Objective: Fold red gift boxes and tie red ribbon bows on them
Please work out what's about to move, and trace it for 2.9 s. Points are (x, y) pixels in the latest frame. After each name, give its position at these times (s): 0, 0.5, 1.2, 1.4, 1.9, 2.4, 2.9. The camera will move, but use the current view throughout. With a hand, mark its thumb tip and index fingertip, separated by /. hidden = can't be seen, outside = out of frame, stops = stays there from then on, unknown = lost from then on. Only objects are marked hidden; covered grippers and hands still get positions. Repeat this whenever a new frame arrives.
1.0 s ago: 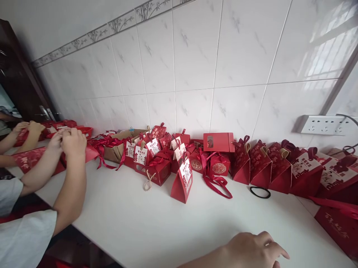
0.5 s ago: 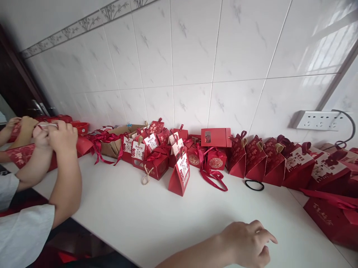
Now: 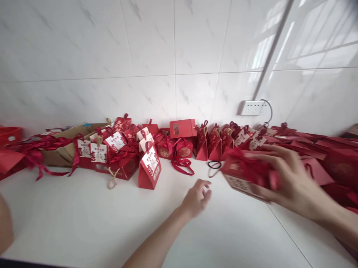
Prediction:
red gift box with red ribbon bow: (250, 176) (198, 173) (207, 176) (203, 172) (209, 171) stops
left hand: (210, 191)/(211, 185) (189, 168)/(184, 163) (206, 180)/(193, 170) (202, 175)/(187, 170) (199, 174)/(194, 179) (192, 168)/(189, 173) (197, 178)/(193, 184)
right hand: (250, 178)/(249, 156) (207, 188)/(208, 166) (217, 185)/(217, 164) (216, 175)/(218, 164) (222, 169)/(223, 177) (222, 168)/(222, 175) (222, 169)/(220, 172)

